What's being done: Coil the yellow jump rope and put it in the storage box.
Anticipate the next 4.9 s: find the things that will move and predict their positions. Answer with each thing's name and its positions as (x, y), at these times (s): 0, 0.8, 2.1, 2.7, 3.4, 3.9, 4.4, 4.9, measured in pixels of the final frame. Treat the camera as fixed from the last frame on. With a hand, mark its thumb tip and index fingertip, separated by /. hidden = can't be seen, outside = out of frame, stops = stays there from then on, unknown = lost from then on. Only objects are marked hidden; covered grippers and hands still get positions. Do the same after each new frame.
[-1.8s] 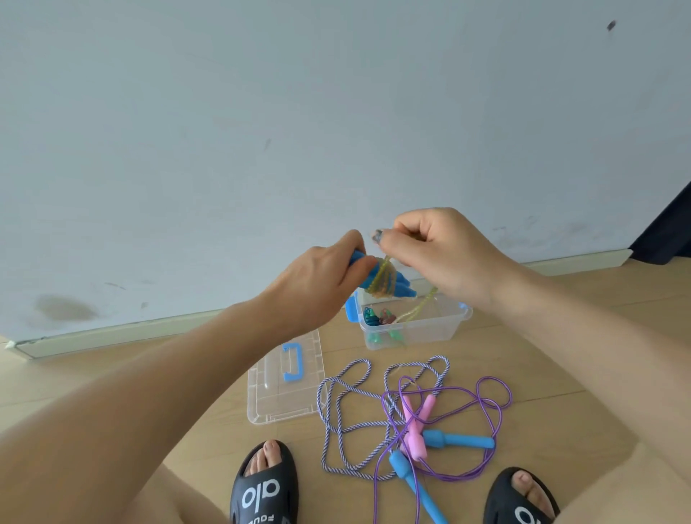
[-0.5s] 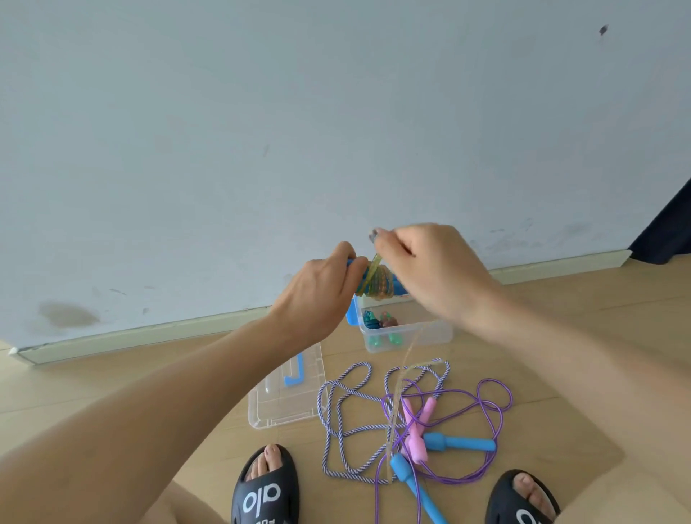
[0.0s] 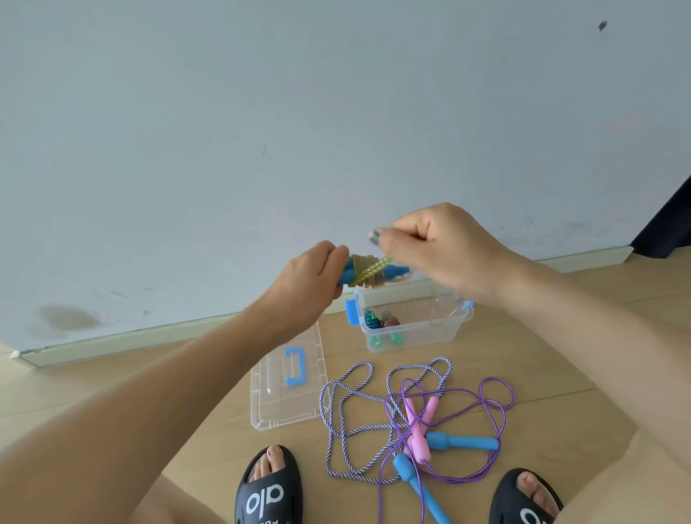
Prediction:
yellow jump rope with blue handles: (367, 270) (375, 284) (340, 240) (386, 308) (340, 260) (379, 287) (368, 252) (366, 244)
left hand: (341, 260)/(339, 279) (359, 258)/(354, 273) (312, 237)/(310, 253) (371, 281)/(363, 287) (322, 254)/(317, 262) (366, 261)/(355, 274) (338, 226)/(333, 259) (351, 228)/(335, 238)
right hand: (373, 239)/(429, 249) (376, 213)/(424, 236) (367, 297)/(386, 331) (386, 245)/(436, 264) (358, 287)/(385, 332) (368, 240)/(419, 258) (392, 283)/(392, 285) (395, 210)/(382, 265)

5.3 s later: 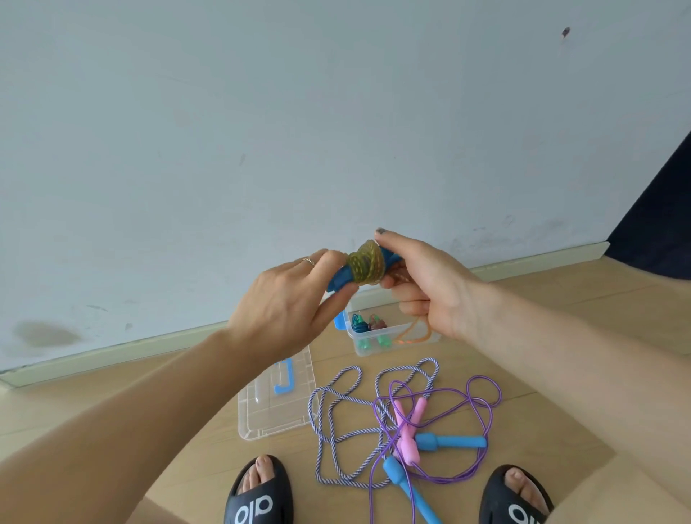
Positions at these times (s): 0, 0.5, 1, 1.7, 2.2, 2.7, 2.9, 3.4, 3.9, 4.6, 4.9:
yellow jump rope with blue handles: (366, 264) (337, 288) (328, 277) (363, 310) (360, 309) (352, 299) (351, 302) (359, 321) (361, 338) stops
left hand: (353, 282)/(336, 268) (363, 308)/(350, 307) (345, 291)/(319, 290) (387, 319)/(355, 303) (385, 321)/(377, 280) (368, 303)/(369, 280) (368, 307)/(365, 288) (383, 331)/(380, 301) (383, 353)/(374, 327) (387, 362)/(376, 329) (388, 361)/(377, 323)
right hand: (376, 234)/(380, 264) (335, 273)/(345, 289) (355, 298)/(357, 301) (352, 258)/(358, 262) (351, 282)/(360, 287) (367, 271)/(359, 290) (369, 282)/(366, 301) (382, 301)/(381, 303) (373, 303)/(366, 302) (396, 335)/(377, 326) (389, 324)/(375, 310)

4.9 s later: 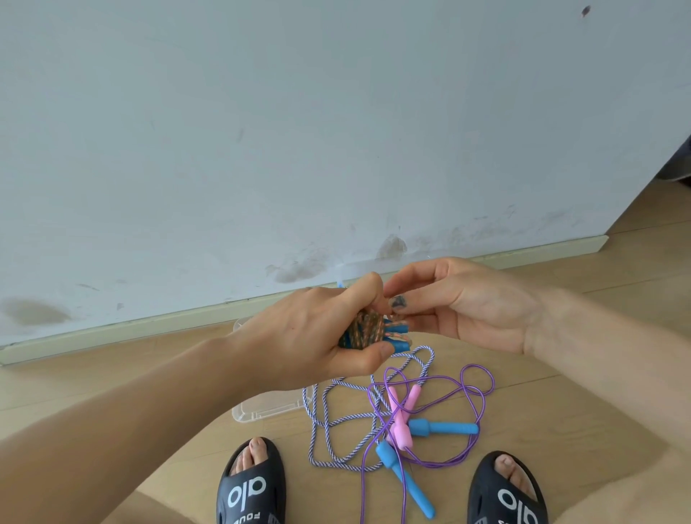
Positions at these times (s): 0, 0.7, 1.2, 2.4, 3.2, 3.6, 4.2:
yellow jump rope with blue handles: (367, 327) (364, 317) (363, 320) (354, 312) stops
left hand: (392, 350)/(381, 311) (389, 337)/(377, 303) (391, 338)/(379, 310) (380, 329)/(367, 301) (379, 325)/(368, 294) (383, 328)/(372, 294) (383, 330)/(370, 297)
right hand: (393, 312)/(380, 297) (392, 305)/(392, 298) (412, 326)/(402, 313) (396, 302)/(378, 303) (412, 279)/(411, 271) (397, 304)/(392, 303) (400, 302)/(389, 292)

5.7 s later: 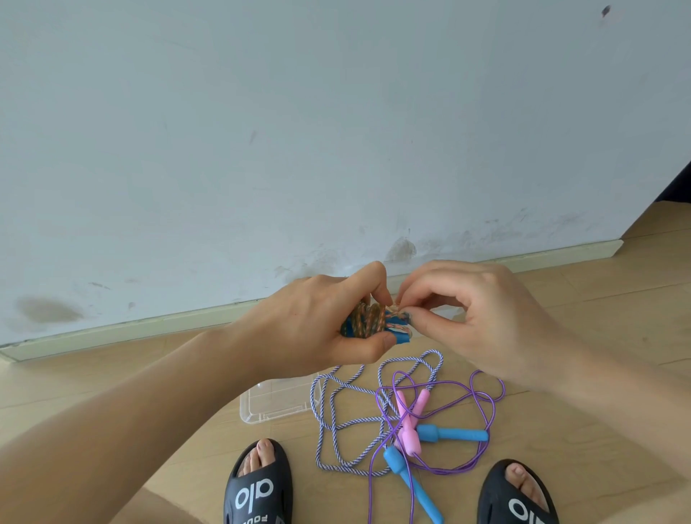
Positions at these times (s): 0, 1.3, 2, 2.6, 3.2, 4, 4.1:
yellow jump rope with blue handles: (368, 319) (377, 306) (376, 304) (379, 302) (381, 294) (385, 290) (385, 290)
left hand: (394, 339)/(382, 304) (401, 312)/(391, 293) (400, 311)/(391, 291) (385, 291)/(388, 286) (392, 277)/(389, 281) (387, 270)/(390, 277) (387, 270)/(390, 277)
right hand: (410, 309)/(405, 313) (414, 289)/(418, 286) (417, 300)/(408, 291) (412, 289)/(403, 287) (408, 285)/(401, 281) (412, 279)/(406, 275) (413, 278)/(408, 275)

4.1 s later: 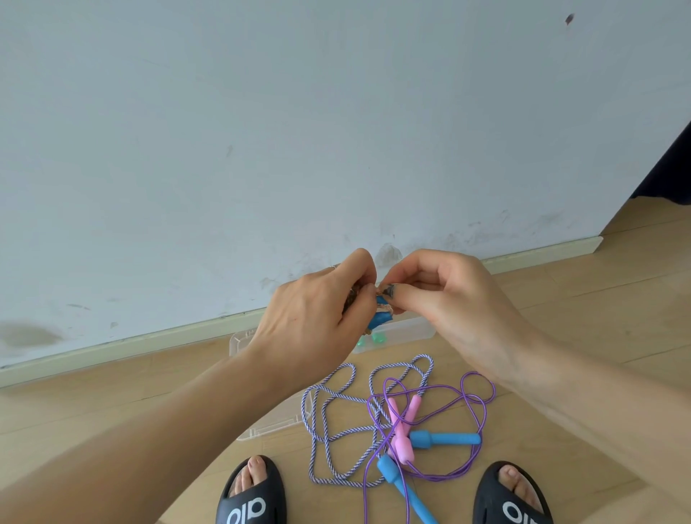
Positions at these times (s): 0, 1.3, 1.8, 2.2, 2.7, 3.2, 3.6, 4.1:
yellow jump rope with blue handles: (363, 305) (366, 305) (369, 306) (364, 304) (366, 299) (367, 291) (374, 281) (382, 274)
left hand: (364, 284)/(366, 292) (366, 278)/(368, 292) (368, 278)/(369, 291) (364, 274)/(365, 287) (361, 266)/(362, 285) (362, 265)/(360, 274) (367, 255)/(367, 266) (395, 283)/(380, 254)
right hand: (390, 290)/(385, 288) (385, 293)/(394, 281) (387, 292)/(398, 278) (384, 285)/(384, 273) (403, 277)/(378, 279) (405, 288)/(377, 287) (385, 262)/(382, 261) (394, 255)/(403, 241)

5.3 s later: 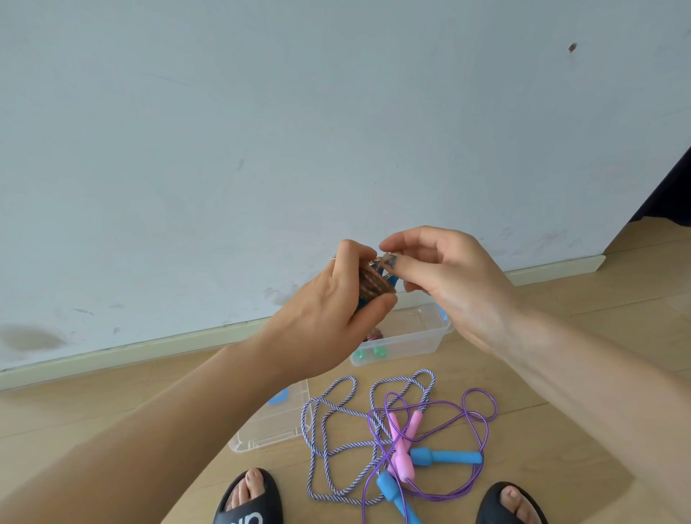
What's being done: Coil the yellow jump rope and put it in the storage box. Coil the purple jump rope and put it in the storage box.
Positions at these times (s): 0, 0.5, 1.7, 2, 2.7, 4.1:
yellow jump rope with blue handles: (374, 283) (358, 279) (389, 299) (399, 301) (391, 326) (392, 328)
left hand: (390, 291)/(375, 269) (379, 284)/(366, 270) (379, 282)/(388, 290) (356, 321)/(347, 310) (353, 322)/(347, 318) (378, 448)/(377, 439)
right hand: (387, 260)/(379, 249) (393, 269)/(371, 255) (380, 281)/(379, 290) (393, 292)/(400, 294) (391, 309)/(397, 310) (394, 435)/(402, 443)

